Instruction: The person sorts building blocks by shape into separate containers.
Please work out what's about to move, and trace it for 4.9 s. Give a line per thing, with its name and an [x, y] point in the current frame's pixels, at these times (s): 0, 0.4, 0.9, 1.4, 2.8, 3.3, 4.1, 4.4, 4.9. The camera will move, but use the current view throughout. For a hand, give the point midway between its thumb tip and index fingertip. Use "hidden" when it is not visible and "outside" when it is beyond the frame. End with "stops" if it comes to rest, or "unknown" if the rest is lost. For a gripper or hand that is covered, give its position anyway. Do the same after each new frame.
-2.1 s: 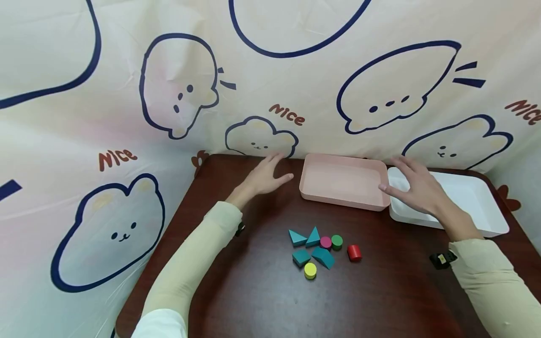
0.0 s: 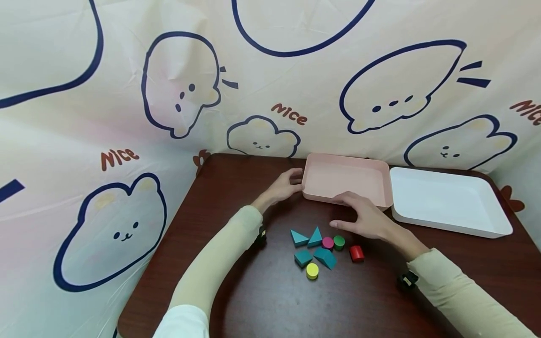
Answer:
teal triangular block: [316, 238] [316, 238] [316, 238] [315, 238] [312, 239] [314, 234] [328, 207] [335, 202] [343, 198]
right hand: [325, 213] [318, 221] [312, 231] [311, 235] [309, 234] [312, 230] [327, 203] [334, 198] [341, 195]

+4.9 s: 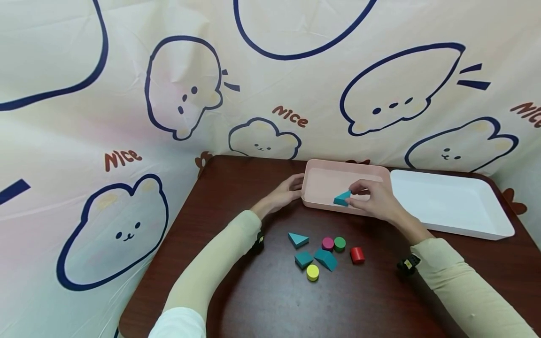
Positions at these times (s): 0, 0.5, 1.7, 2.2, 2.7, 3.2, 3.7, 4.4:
right hand: [342, 196] [347, 196] [348, 198] [346, 196] [330, 196] [316, 202] [307, 210] [296, 224]

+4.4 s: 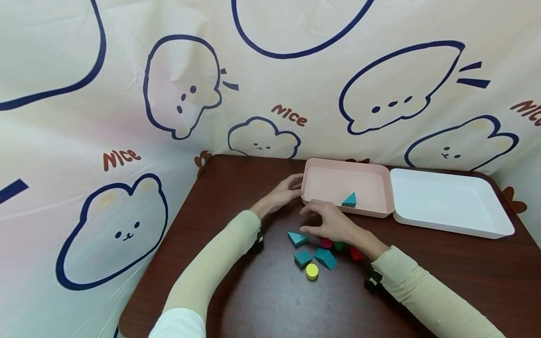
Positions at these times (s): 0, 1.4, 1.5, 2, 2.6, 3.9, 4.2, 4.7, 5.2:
teal triangular block: [297, 239] [296, 238] [296, 238] [297, 237] [297, 233] [314, 209] [319, 204] [327, 196] [332, 192]
right hand: [295, 223] [289, 239] [289, 239] [289, 238] [291, 234] [308, 212] [313, 206] [321, 198] [326, 194]

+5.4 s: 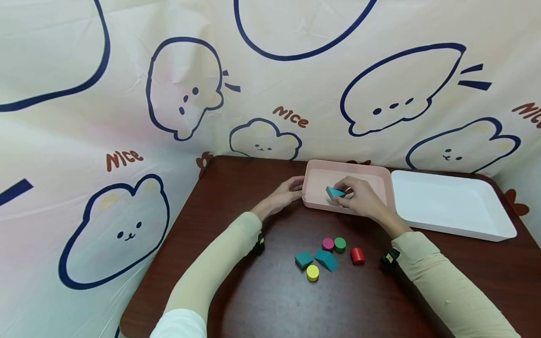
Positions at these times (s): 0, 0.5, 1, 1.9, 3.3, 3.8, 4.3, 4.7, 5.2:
right hand: [328, 195] [328, 198] [328, 198] [328, 199] [323, 199] [312, 210] [304, 220] [300, 226] [294, 236]

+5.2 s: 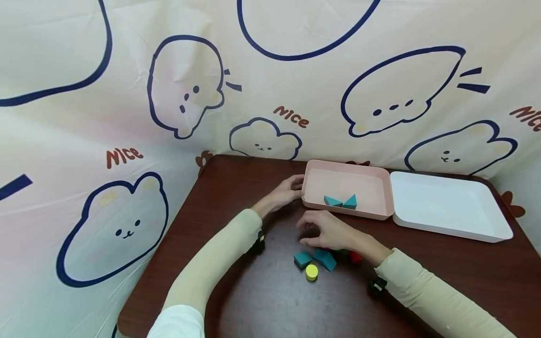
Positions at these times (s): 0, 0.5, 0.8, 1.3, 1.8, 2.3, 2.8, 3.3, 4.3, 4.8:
right hand: [294, 236] [291, 245] [291, 251] [292, 256] [291, 258] [291, 258] [291, 261] [291, 259] [292, 257] [291, 254]

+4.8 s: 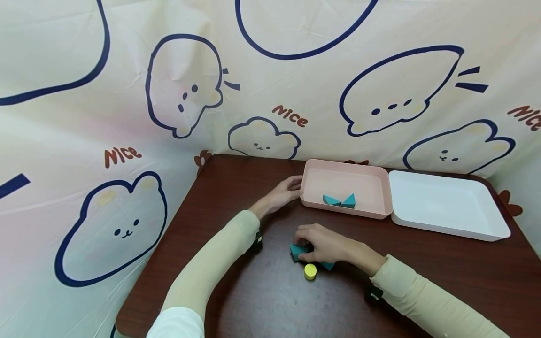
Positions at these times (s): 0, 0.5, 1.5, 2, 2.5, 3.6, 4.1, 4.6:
teal wedge block: [298, 252] [299, 244] [313, 212] [320, 202] [325, 195] [335, 187] stops
right hand: [290, 253] [291, 245] [307, 214] [315, 203] [320, 197] [330, 188] [332, 188] [334, 189]

